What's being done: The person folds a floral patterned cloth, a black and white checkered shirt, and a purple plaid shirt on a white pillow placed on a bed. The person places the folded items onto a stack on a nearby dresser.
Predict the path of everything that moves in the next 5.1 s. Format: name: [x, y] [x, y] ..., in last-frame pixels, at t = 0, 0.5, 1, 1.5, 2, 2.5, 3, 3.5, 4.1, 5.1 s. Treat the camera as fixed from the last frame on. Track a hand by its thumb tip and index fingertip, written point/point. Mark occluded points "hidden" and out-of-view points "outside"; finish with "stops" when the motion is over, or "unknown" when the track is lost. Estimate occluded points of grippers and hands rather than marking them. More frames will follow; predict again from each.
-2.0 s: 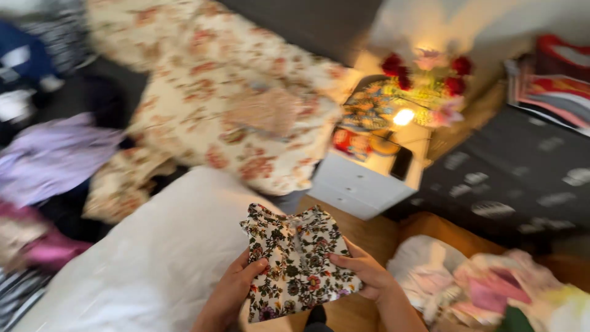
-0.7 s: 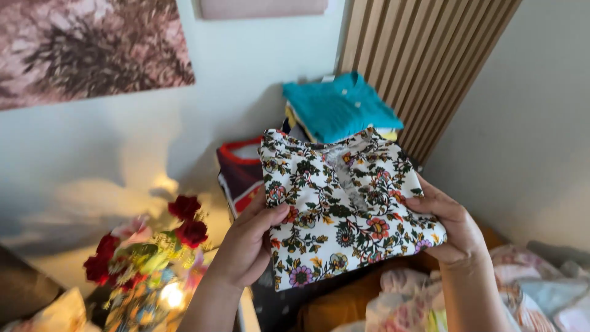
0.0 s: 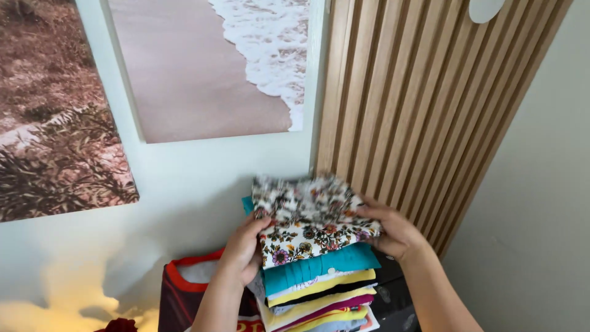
white folded top with colorful floral print: [310, 219] [305, 220] [310, 214] [322, 220] [322, 220] [322, 220] hidden hidden hidden hidden
left hand: [267, 219]/[273, 211] [264, 221]/[268, 212] [291, 216]/[276, 191] [312, 219]/[304, 204] outside outside unknown
right hand: [362, 209]/[354, 199] [357, 224]/[353, 199] [336, 212]/[335, 190] [319, 223]/[317, 204] outside/[274, 330] outside outside unknown

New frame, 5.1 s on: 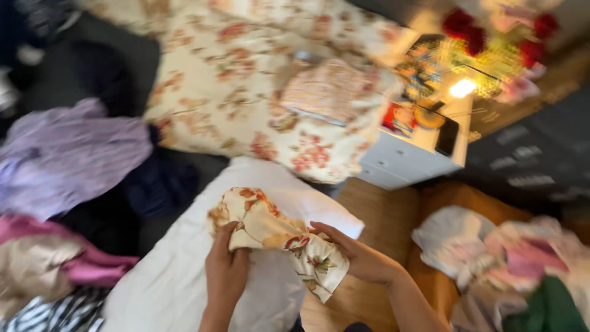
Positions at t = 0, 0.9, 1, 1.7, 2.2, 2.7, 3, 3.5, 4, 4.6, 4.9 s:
cream floral cloth: [275, 235] outside outside outside hidden hidden hidden hidden hidden hidden hidden
black and white checkered shirt: [60, 314] [60, 314] [60, 314] [60, 314] [60, 314] [88, 307] outside [271, 314] outside [274, 276] [275, 270]
left hand: [245, 244]/[240, 223] outside/[575, 304] outside/[577, 310] [475, 278]/[469, 267] [252, 288]/[237, 276] [145, 293]/[139, 293] [251, 294]/[233, 277] [230, 325]/[210, 309] outside outside outside/[255, 331]
right hand: [325, 271]/[313, 226] outside outside [505, 272]/[495, 265] [338, 268]/[330, 269] [259, 288]/[257, 291] [250, 286]/[247, 256] [389, 199]/[371, 198] [483, 110]/[421, 78] [322, 238]/[312, 202] [330, 225]/[327, 217]

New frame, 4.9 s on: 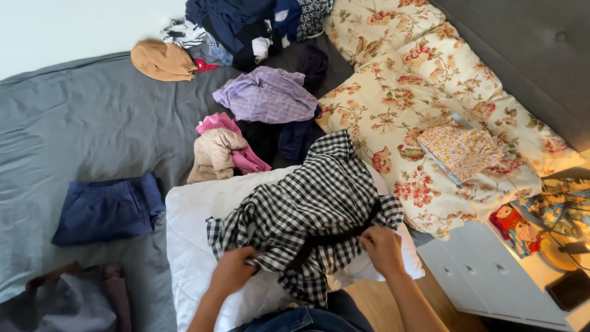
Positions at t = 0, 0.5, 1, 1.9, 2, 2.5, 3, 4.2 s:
black and white checkered shirt: [304, 214] [300, 203] [295, 191] [283, 179] [284, 179] [276, 177] [265, 197] [265, 192]
left hand: [249, 267]/[254, 254] [227, 212]/[214, 198] [249, 239]/[235, 244] [222, 206]/[212, 194] [248, 220]/[244, 214] [275, 205]/[279, 206] [247, 218]/[231, 188] [228, 179]/[200, 154]
right hand: [361, 240]/[364, 234] [314, 219]/[327, 192] [299, 194]/[311, 197] [321, 202]/[326, 191] [317, 199]/[324, 186] [275, 198]/[280, 168] [322, 168]/[328, 148] [316, 154]/[288, 160]

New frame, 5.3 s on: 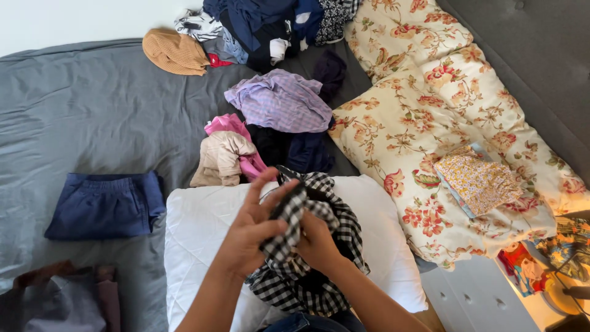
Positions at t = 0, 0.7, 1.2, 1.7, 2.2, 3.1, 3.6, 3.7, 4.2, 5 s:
black and white checkered shirt: [304, 244] [303, 240] [302, 243] [300, 238] [314, 223] [313, 236] [293, 236] [290, 236] [292, 236] [294, 244]
left hand: [284, 225]/[270, 166] [294, 262]/[285, 214] [255, 202]/[268, 197] [263, 190]/[280, 193] [274, 183]/[288, 183] [262, 254]/[255, 239] [196, 240]/[187, 212] [224, 229]/[219, 206] [301, 277]/[303, 272] [319, 289]/[322, 267]
right hand: [294, 227]/[290, 214] [297, 220]/[297, 207] [334, 213]/[334, 209] [297, 238]/[284, 241] [395, 167]/[408, 162] [325, 242]/[323, 225] [394, 204]/[401, 213] [380, 219]/[391, 223] [322, 237]/[332, 210] [319, 242]/[303, 255]

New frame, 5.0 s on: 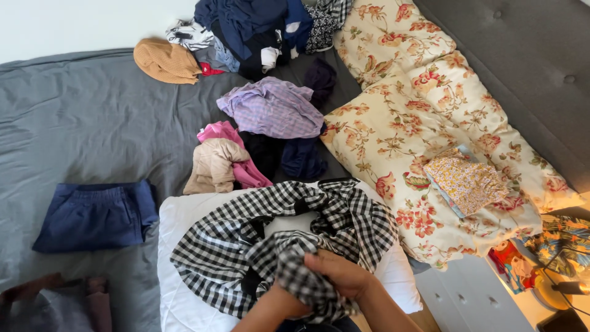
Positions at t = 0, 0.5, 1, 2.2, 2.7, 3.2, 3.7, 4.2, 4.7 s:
black and white checkered shirt: [286, 249] [289, 247] [291, 246] [309, 138] [270, 207] [271, 217] [261, 260] [263, 250] [274, 247]
left hand: [313, 293]/[315, 271] [300, 253]/[303, 231] [336, 287]/[321, 289] [149, 155]/[140, 141] [195, 304]/[186, 311] [212, 258]/[194, 239] outside [226, 255]/[200, 262] [225, 255]/[219, 273]
right hand: [310, 246]/[294, 259] [363, 229]/[350, 228] [378, 241]/[381, 229] [461, 125]/[464, 114] [375, 247]/[373, 241] [321, 245]/[309, 221] [336, 272]/[326, 273] [238, 259]/[245, 252] [251, 248]/[251, 244]

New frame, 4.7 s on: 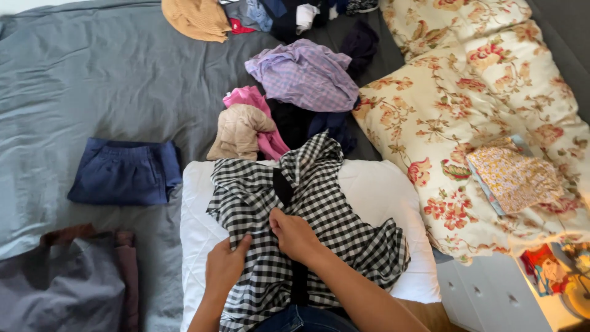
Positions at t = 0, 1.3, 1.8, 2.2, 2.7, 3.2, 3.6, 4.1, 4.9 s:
black and white checkered shirt: [300, 231] [287, 232] [299, 234] [299, 241] [351, 186] [353, 161] [337, 190] [335, 194] [333, 198]
left hand: [250, 235]/[243, 252] [235, 189]/[237, 165] [263, 244]/[257, 230] [248, 236]/[229, 248] [263, 93]/[260, 85] [246, 214]/[238, 203] [254, 242]/[245, 223] [264, 251]/[270, 244] [271, 270]/[273, 235]
right hand: [276, 229]/[276, 226] [334, 183]/[338, 163] [333, 189]/[348, 195] [374, 202]/[379, 189] [529, 141]/[511, 126] [454, 253]/[478, 228] [413, 267]/[413, 244] [417, 259]/[417, 246] [411, 283]/[384, 252]

